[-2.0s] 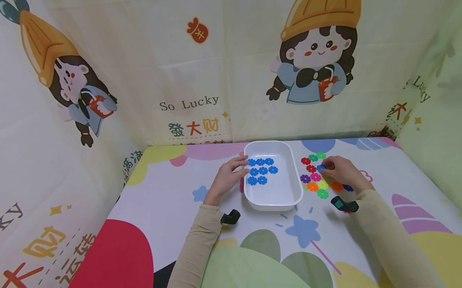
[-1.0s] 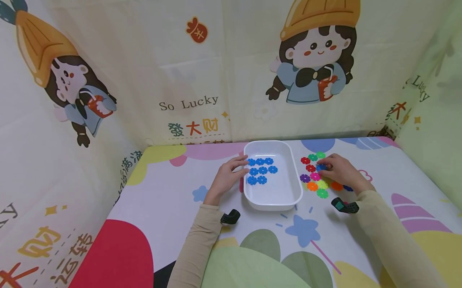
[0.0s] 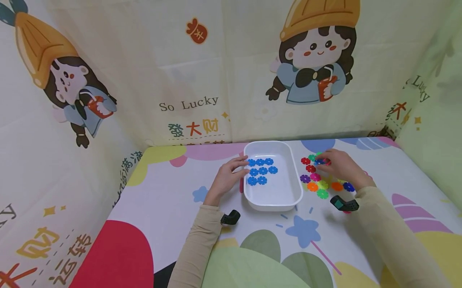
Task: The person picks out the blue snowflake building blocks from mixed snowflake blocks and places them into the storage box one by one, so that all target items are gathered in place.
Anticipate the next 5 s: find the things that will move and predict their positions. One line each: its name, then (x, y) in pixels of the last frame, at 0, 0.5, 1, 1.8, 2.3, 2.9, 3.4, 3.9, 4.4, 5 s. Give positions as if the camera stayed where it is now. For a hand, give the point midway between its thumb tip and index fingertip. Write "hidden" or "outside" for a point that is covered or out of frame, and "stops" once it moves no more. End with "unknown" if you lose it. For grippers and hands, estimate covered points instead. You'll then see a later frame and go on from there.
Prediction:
blue snowflake block: (318, 162) (302, 151) (278, 152) (264, 163) (264, 170) (270, 175) (273, 177) stops
right hand: (318, 166) (302, 156) (277, 155) (262, 166) (263, 173) (268, 180) (270, 182) (271, 182) (271, 182) (274, 167)

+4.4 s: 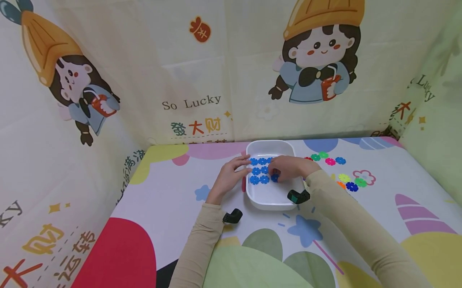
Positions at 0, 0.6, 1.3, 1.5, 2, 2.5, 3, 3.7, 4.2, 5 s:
blue snowflake block: (341, 161) (341, 161) (341, 161) (341, 161) (341, 161) (340, 161) (340, 161) (343, 164) (343, 165) (332, 154)
right hand: (273, 182) (276, 166) (313, 155) (325, 156) (347, 166) (341, 162) (341, 163) (343, 168) (344, 168) (332, 158)

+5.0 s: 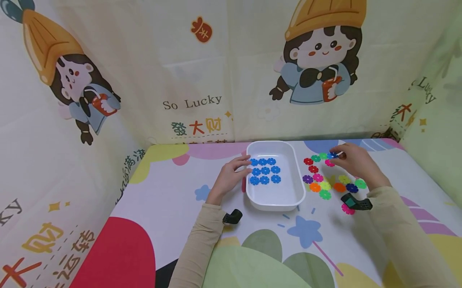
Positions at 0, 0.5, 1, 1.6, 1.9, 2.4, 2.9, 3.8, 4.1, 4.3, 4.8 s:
blue snowflake block: (333, 155) (308, 148) (286, 146) (268, 161) (265, 168) (261, 180) (261, 188) (259, 190) stops
right hand: (332, 159) (307, 152) (286, 149) (268, 164) (264, 171) (260, 183) (259, 190) (257, 193) stops

